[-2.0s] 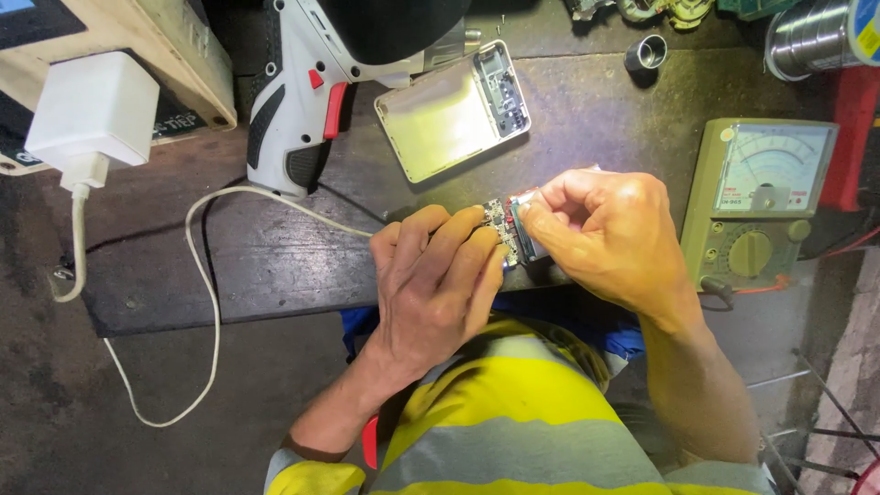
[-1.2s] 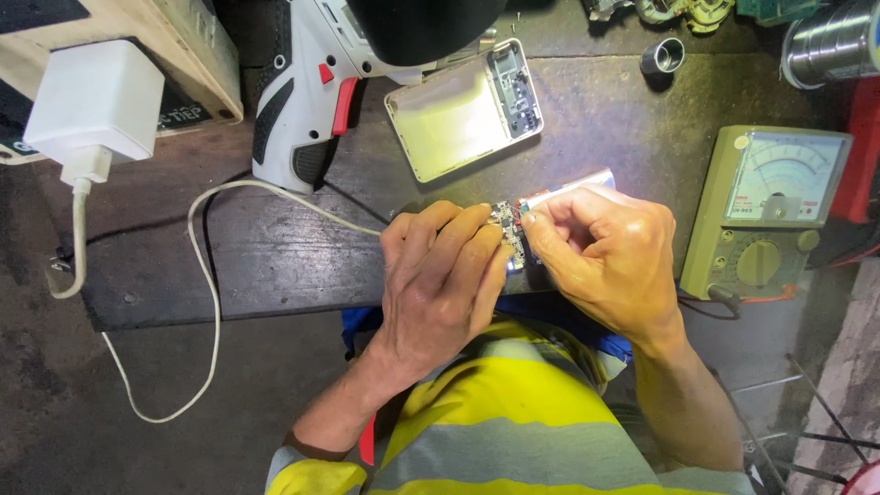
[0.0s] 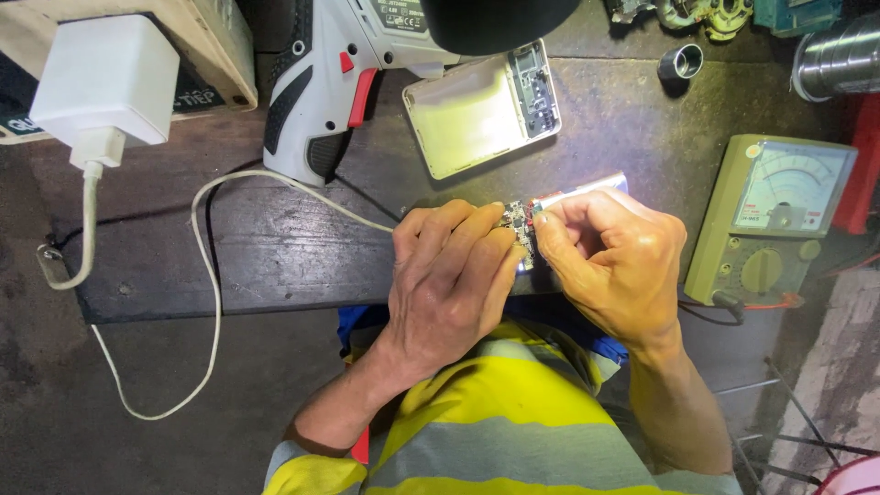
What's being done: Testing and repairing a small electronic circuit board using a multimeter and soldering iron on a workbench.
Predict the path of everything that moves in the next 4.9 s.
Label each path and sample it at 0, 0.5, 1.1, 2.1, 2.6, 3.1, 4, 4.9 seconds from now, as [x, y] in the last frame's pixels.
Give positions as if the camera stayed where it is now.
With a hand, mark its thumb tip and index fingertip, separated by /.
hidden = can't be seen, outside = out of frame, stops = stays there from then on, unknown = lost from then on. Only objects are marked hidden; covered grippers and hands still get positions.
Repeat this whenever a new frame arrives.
left hand: [515, 243]/[505, 238] [511, 243]/[496, 248] stops
right hand: [545, 213]/[549, 226] [544, 215]/[553, 234] [543, 211]/[560, 237] [545, 222]/[554, 235] [545, 218]/[553, 235] [541, 218]/[551, 235] [541, 214]/[559, 238] [546, 214]/[563, 238]

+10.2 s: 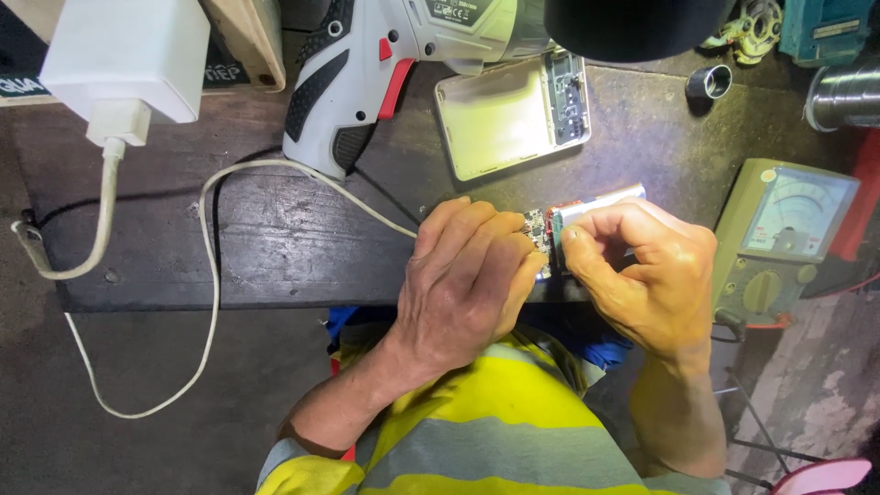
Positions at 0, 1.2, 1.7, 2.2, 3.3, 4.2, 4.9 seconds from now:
small circuit board with attached silver battery: [542, 237] [543, 237] [544, 254] [541, 239] stops
tiny piece of metal wire: [562, 228] [586, 271] [586, 221] [561, 220] [554, 225] stops
left hand: [536, 243]/[513, 256] [576, 275]/[582, 283] [541, 278]/[530, 263] [533, 258]/[528, 249] stops
right hand: [576, 227]/[581, 248] [587, 264]/[591, 273] [592, 219]/[593, 234] [566, 217]/[568, 228] [557, 224]/[565, 240] [560, 221]/[565, 239] [556, 220]/[563, 233]

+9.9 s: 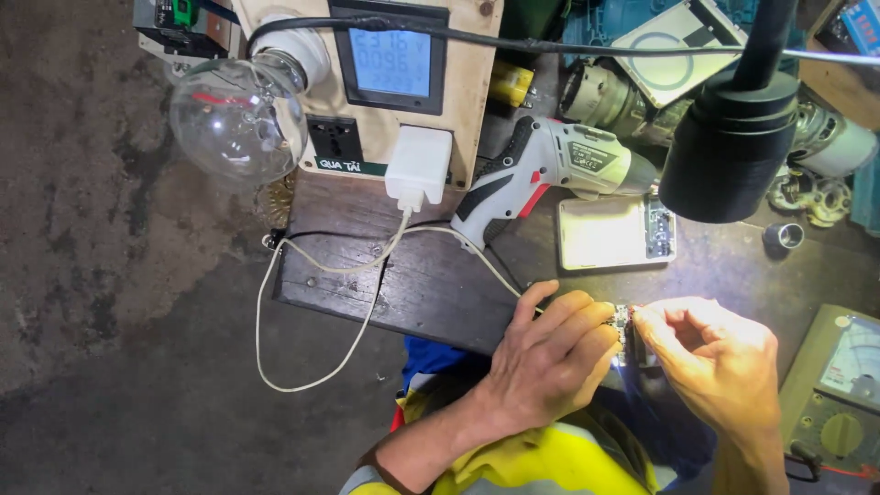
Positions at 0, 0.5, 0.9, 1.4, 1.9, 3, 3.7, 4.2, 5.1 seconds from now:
left hand: [601, 338]/[606, 335] [616, 346]/[614, 334] [617, 343]/[614, 333] [617, 343]/[617, 332] [620, 342]/[618, 329] [621, 344]/[618, 329] [620, 343]/[617, 330] [619, 342]/[615, 329] [602, 344]/[608, 336]

